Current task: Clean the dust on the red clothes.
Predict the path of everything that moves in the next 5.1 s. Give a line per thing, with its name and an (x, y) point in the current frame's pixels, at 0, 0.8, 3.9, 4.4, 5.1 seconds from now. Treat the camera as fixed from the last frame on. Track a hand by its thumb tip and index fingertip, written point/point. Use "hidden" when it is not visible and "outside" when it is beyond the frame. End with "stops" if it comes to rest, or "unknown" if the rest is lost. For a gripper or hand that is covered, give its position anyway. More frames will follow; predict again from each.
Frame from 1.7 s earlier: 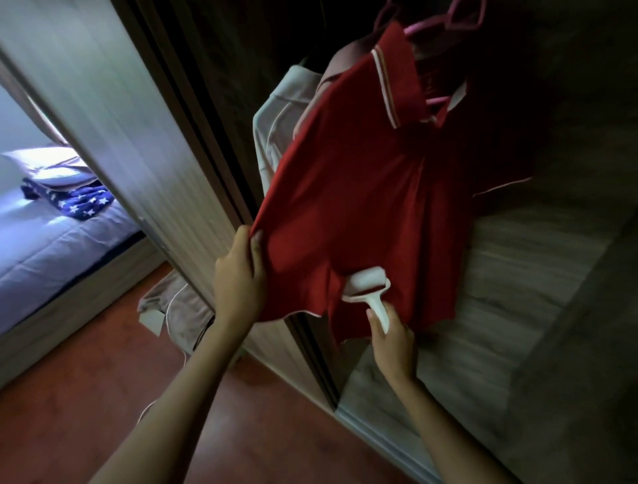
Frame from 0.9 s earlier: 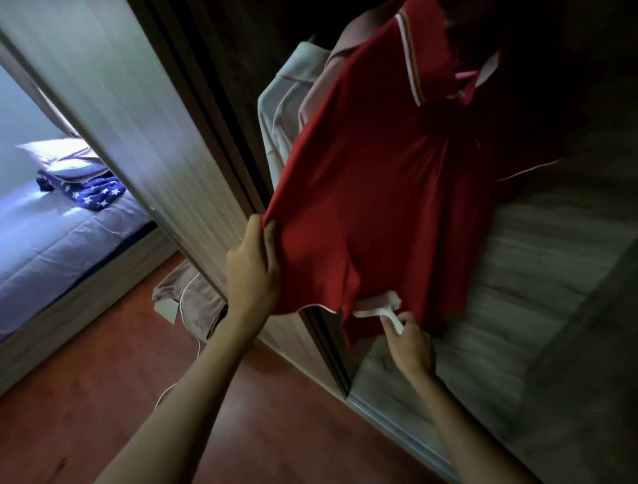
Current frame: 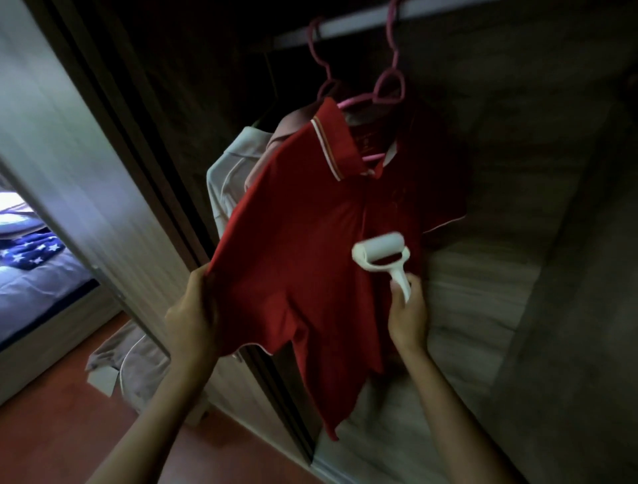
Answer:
white lint roller: (384, 258) (420, 189) hidden hidden (405, 324)
red polo shirt with white trim: (319, 250) (330, 250) hidden hidden (303, 266)
left hand: (213, 291)/(212, 264) (275, 354)/(256, 245) unknown
right hand: (397, 281)/(396, 277) (426, 215)/(427, 214) unknown

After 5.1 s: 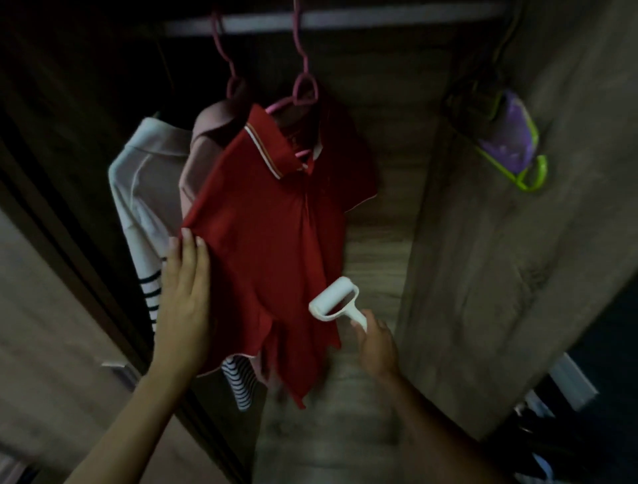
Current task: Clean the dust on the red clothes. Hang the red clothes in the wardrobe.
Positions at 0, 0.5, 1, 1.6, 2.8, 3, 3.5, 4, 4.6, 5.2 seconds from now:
white lint roller: (337, 303) (348, 316) outside hidden hidden hidden hidden hidden hidden hidden
red polo shirt with white trim: (274, 245) (308, 227) (305, 189) stops
left hand: (198, 294)/(190, 239) (260, 308)/(276, 253) (497, 438)/(496, 371) unknown
right hand: (353, 322)/(358, 313) (381, 347)/(388, 330) outside unknown

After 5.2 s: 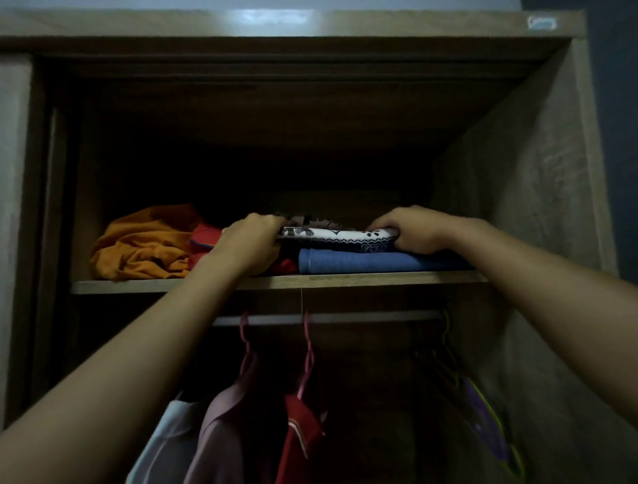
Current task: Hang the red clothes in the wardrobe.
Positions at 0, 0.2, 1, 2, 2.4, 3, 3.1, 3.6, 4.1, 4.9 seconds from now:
folded black-and-white patterned cloth: (334, 234) (370, 225) (390, 239) (413, 260) stops
red polo shirt with yellow trim: (204, 245) (204, 245) (204, 245) (204, 245) (205, 254) (195, 167) (190, 162) (238, 405) (285, 468) outside
left hand: (279, 237)/(283, 227) (310, 232)/(318, 223) (354, 238)/(342, 254) (190, 233)/(176, 235) (184, 251)/(171, 234) (197, 256)/(186, 234) (180, 244)/(168, 209) (236, 432)/(234, 321) outside/(322, 480) (216, 447)/(199, 410)
right hand: (391, 241)/(363, 231) (432, 222)/(402, 215) (428, 231)/(429, 247) (205, 244)/(223, 199) (219, 269)/(217, 237) (232, 141)/(264, 78) (228, 143)/(261, 88) (288, 377)/(292, 347) (364, 449)/(292, 476) (322, 443)/(315, 438)

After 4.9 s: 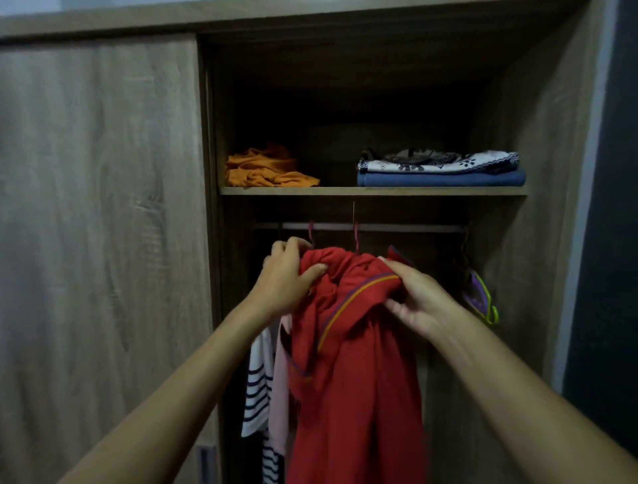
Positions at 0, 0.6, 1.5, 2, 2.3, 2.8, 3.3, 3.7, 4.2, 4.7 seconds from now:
red polo shirt with yellow trim: (354, 359) (337, 364) (297, 398) (315, 406) (320, 418) (337, 385) (379, 341) (382, 324) (381, 317) (367, 338)
purple plastic hanger: (477, 294) (477, 294) (477, 294) (477, 294) (477, 294) (477, 294) (461, 292) (449, 291) (437, 289) (424, 297)
left hand: (323, 260)/(310, 250) (327, 252)/(342, 251) (321, 284)/(318, 286) (273, 272)/(284, 271) (271, 291)/(270, 291) (334, 272)/(336, 274) (382, 266)/(379, 264) (381, 265)/(378, 263) (380, 261)/(376, 261) (364, 264)/(361, 266)
right hand: (375, 262)/(370, 262) (363, 246)/(362, 261) (317, 315)/(322, 280) (322, 327)/(333, 318) (378, 311)/(378, 311) (427, 326)/(430, 327) (452, 280)/(457, 265) (447, 282)/(452, 277) (437, 240)/(437, 245) (415, 252)/(411, 271)

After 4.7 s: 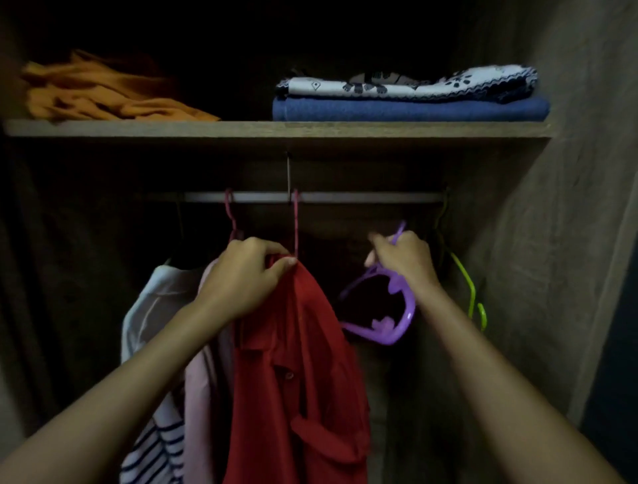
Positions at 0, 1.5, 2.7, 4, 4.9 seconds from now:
red polo shirt with yellow trim: (297, 379) outside outside (350, 363) (338, 407)
purple plastic hanger: (387, 299) (267, 370) (279, 333) (341, 217) (341, 204)
left hand: (294, 256)/(292, 258) (135, 314)/(152, 303) (244, 369)/(209, 386) (285, 321)/(277, 259) (280, 313)/(272, 256)
right hand: (374, 233)/(368, 262) (314, 285)/(326, 337) (247, 262)/(272, 314) (333, 250)/(328, 250) (322, 311)/(346, 259)

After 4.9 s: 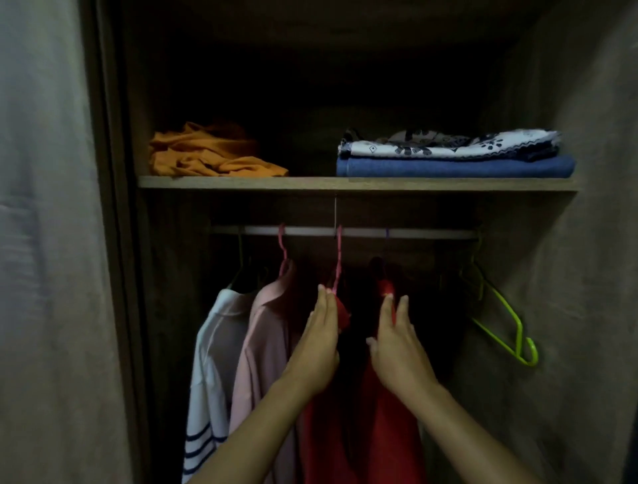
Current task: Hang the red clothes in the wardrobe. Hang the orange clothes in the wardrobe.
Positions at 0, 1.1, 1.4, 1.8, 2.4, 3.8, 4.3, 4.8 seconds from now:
red polo shirt with yellow trim: (391, 424) (403, 453) stops
orange shirt: (209, 155) (207, 148) (191, 177) (228, 364) (242, 453) outside (264, 473) outside
left hand: (331, 337)/(327, 286) (221, 157)/(211, 156) (207, 194)/(209, 195) (229, 353)/(236, 320) (217, 355)/(243, 347) (266, 382)/(282, 353) (258, 304)/(298, 312) (323, 399)/(319, 383)
right hand: (370, 337)/(391, 290) (232, 168)/(235, 168) (218, 212)/(225, 184) (255, 363)/(266, 338) (293, 356)/(285, 370) (295, 341)/(289, 341) (304, 371)/(312, 321) (307, 358)/(297, 349)

